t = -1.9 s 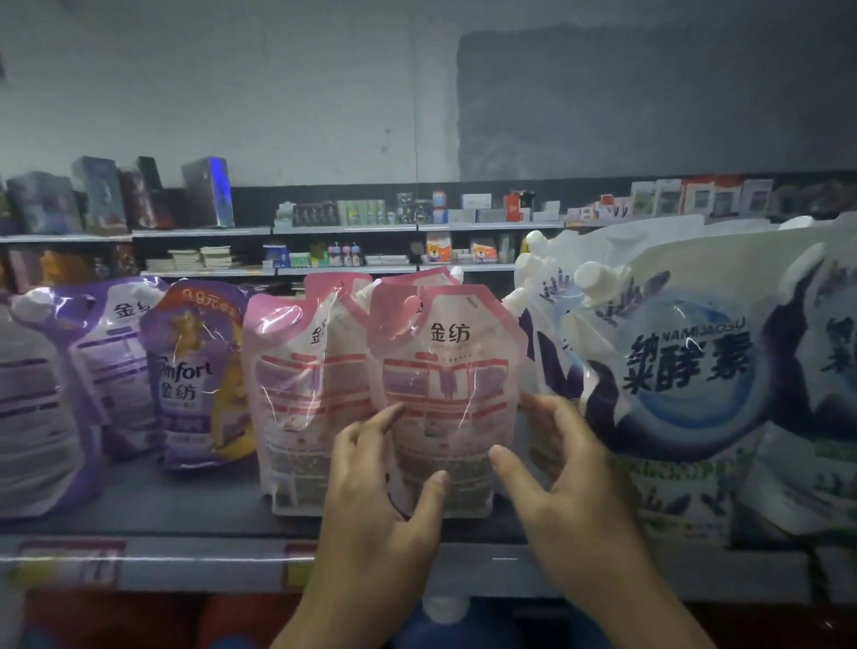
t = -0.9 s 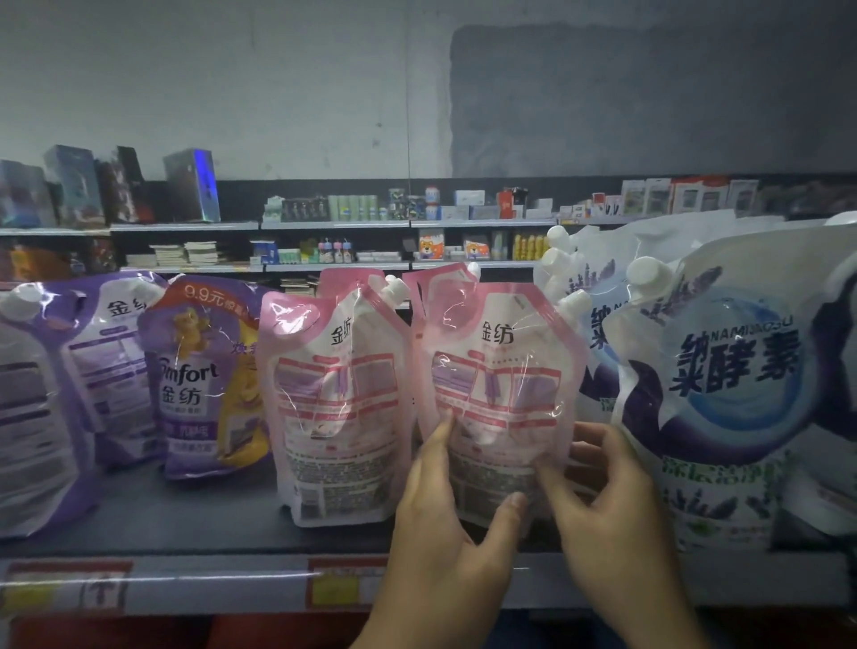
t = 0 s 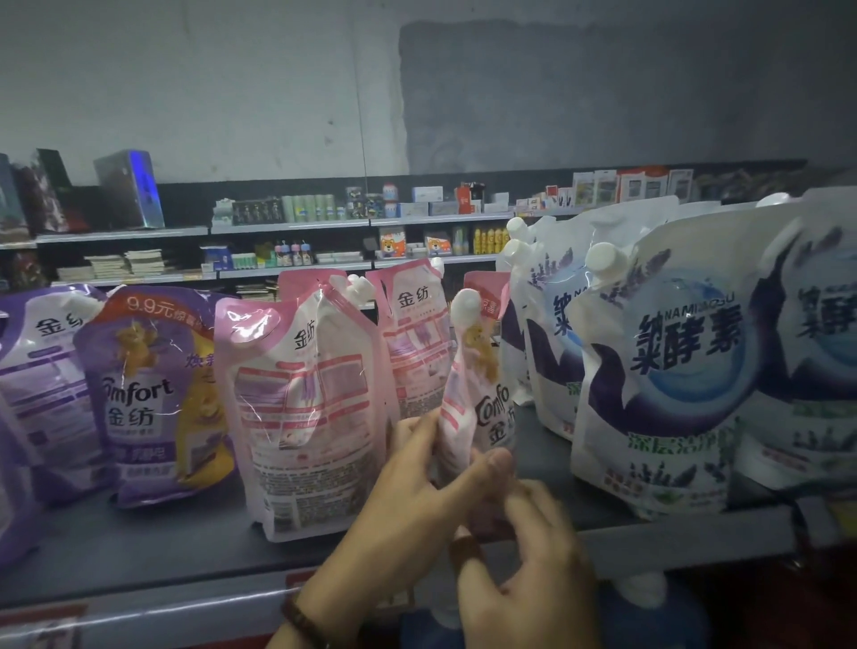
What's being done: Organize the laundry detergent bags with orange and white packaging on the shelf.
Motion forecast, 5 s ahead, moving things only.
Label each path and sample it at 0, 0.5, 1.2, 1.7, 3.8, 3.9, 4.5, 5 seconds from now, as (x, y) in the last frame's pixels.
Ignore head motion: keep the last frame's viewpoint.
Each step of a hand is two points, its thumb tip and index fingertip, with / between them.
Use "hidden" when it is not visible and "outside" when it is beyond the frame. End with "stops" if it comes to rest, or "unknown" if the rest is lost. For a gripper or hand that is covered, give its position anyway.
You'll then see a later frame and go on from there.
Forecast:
left hand: (503, 457)/(487, 434) (472, 423)/(469, 398) (437, 408)/(452, 418) (433, 434)/(426, 441) unknown
right hand: (462, 545)/(466, 453) (415, 605)/(415, 490) (479, 485)/(549, 397) (551, 419)/(555, 396) (370, 266)/(391, 276) (376, 273)/(394, 279) (436, 283)/(431, 277) (480, 267)/(471, 262)

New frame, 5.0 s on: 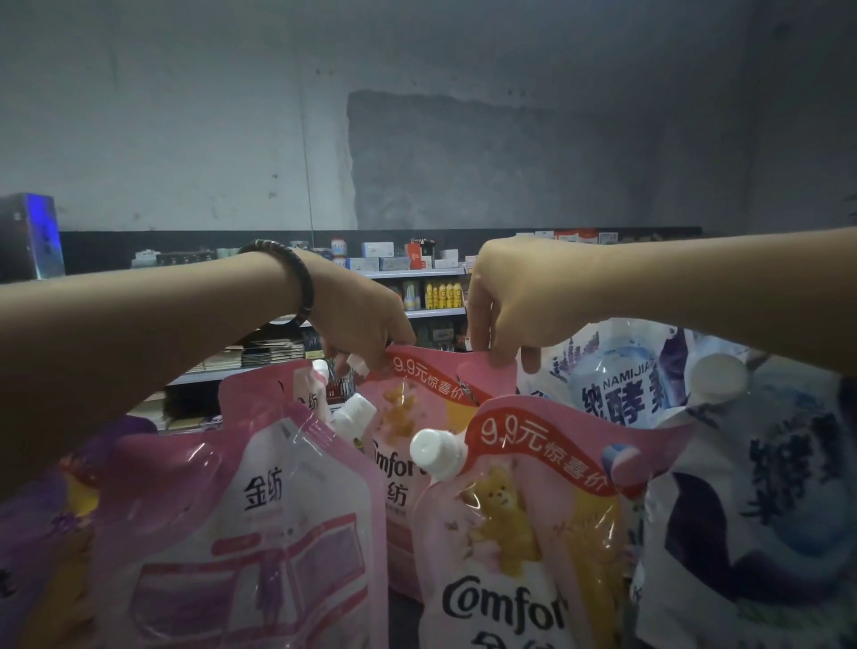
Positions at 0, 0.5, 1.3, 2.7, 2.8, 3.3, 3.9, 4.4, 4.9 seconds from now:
pink Comfort spouted pouch: (408, 442) (416, 454) (474, 391) (395, 564) stops
pink Comfort spouted pouch: (244, 555) (244, 555) (244, 555) (244, 555) (244, 555) (244, 555) (244, 555) (244, 555) (271, 598)
left hand: (389, 374)/(393, 380) (396, 379)/(400, 391) (422, 386)/(428, 403) (440, 346)/(421, 365) (438, 325)/(422, 339) (342, 355)/(317, 365) (9, 603)/outside outside/(113, 612) outside
right hand: (497, 358)/(484, 351) (513, 339)/(499, 347) (549, 338)/(534, 353) (554, 328)/(561, 330) (545, 316)/(561, 322) (453, 319)/(481, 337) (250, 621)/(272, 615) outside outside/(275, 648)

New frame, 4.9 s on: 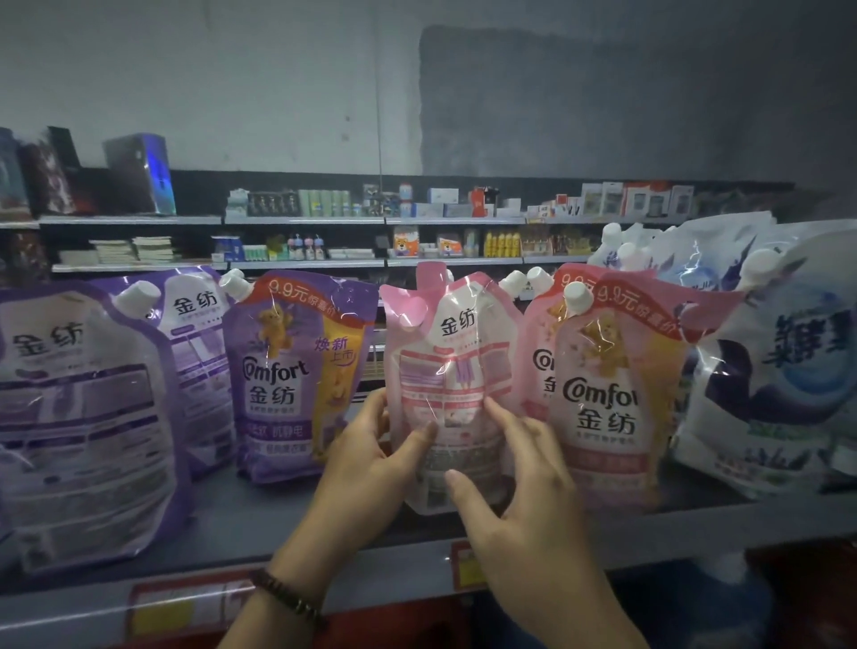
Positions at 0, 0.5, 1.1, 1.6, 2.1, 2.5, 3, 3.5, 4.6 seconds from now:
pink Comfort spouted pouch: (451, 391) (448, 391) (415, 392) (416, 402) (422, 408) (420, 409) (443, 408) (450, 409) (455, 413)
left hand: (436, 420)/(430, 395) (437, 426)/(430, 402) (433, 462)/(400, 427) (448, 507)/(421, 427) (388, 438)/(378, 414) (376, 400)/(409, 396) (384, 436)/(404, 418) (400, 457)/(411, 439) (387, 453)/(403, 450)
right hand: (445, 465)/(485, 386) (437, 484)/(483, 387) (412, 460)/(434, 401) (390, 462)/(407, 418) (418, 435)/(422, 402) (422, 439)/(448, 403) (480, 430)/(497, 425) (515, 430)/(530, 394) (532, 426)/(538, 406)

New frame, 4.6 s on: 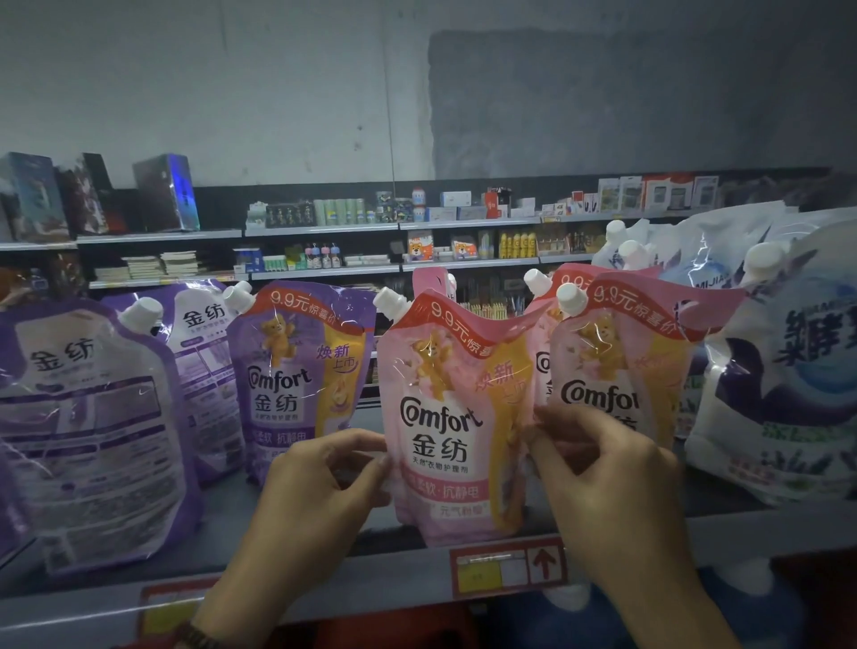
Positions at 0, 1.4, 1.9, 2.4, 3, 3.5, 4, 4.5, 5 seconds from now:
pink Comfort spouted pouch: (433, 281) (433, 281) (422, 289) (444, 301) (438, 292) (455, 291) (461, 291) stops
left hand: (382, 458)/(397, 455) (395, 262)/(423, 253) unknown
right hand: (523, 430)/(531, 410) (462, 242)/(419, 250) (401, 255)/(407, 271) (429, 281)/(450, 280) (458, 292)/(466, 279) (486, 285)/(489, 269) (491, 283)/(486, 268) (496, 288)/(490, 275) (497, 282)/(487, 273)

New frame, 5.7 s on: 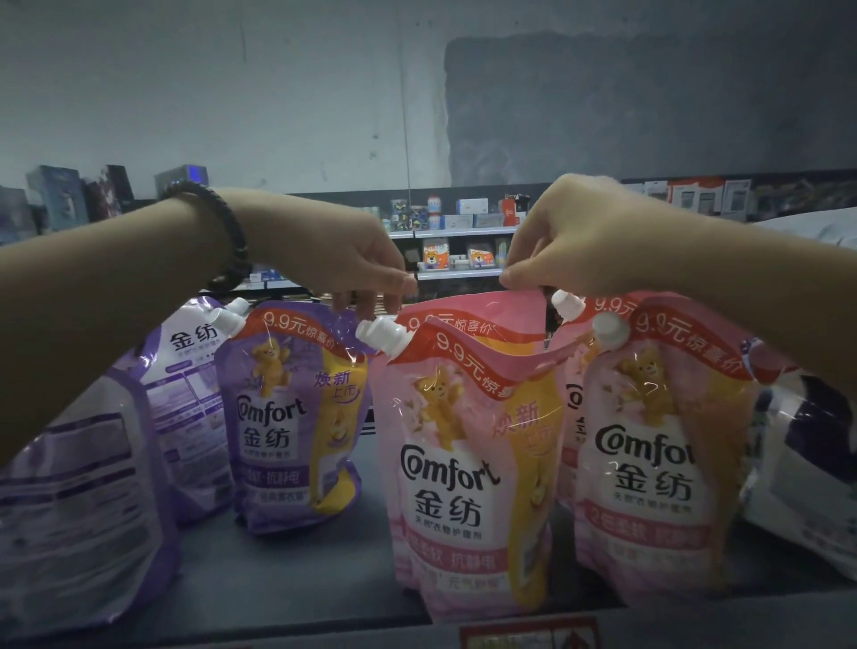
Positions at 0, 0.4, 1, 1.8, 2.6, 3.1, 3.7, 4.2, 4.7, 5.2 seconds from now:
purple Comfort spouted pouch: (292, 415) (292, 415) (292, 415) (292, 415) (292, 412) (283, 428) (277, 454) (279, 468) (287, 466) (294, 467)
left hand: (419, 283)/(396, 313) (374, 257)/(367, 289) (248, 279)/(265, 261) (164, 388)/(203, 367) (175, 432)/(227, 403) (154, 470)/(208, 412) (93, 535)/(211, 436) (81, 595)/(178, 464) (95, 610)/(170, 470) (29, 584)/(136, 529)
right hand: (501, 271)/(505, 274) (475, 231)/(489, 258) (288, 270)/(307, 304) (291, 463)/(327, 401) (291, 466)/(297, 426) (278, 497)/(274, 446) (237, 547)/(263, 472) (228, 594)/(257, 493) (224, 596)/(281, 492) (265, 470)/(244, 461)

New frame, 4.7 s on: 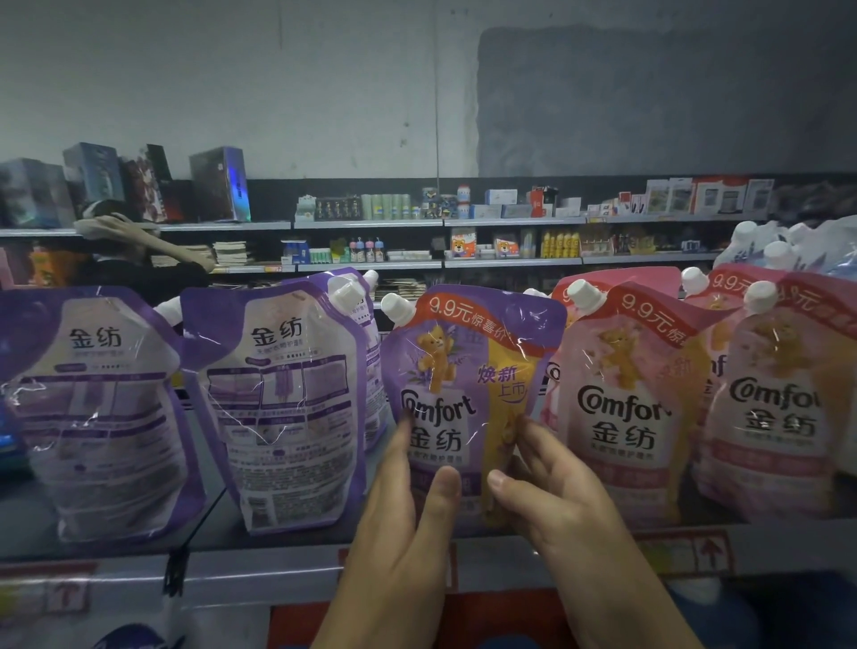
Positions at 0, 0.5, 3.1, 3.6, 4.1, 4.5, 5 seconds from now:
purple Comfort spouted pouch: (371, 355) (371, 355) (337, 303) (383, 359) (387, 351) (430, 291) (461, 288)
left hand: (449, 472)/(415, 396) (405, 452)/(421, 432) unknown
right hand: (487, 484)/(484, 420) (525, 389)/(511, 382) (340, 288)/(341, 287) (402, 276)/(410, 270) (459, 277)/(456, 271) (484, 274)/(481, 267) (507, 277)/(504, 271)

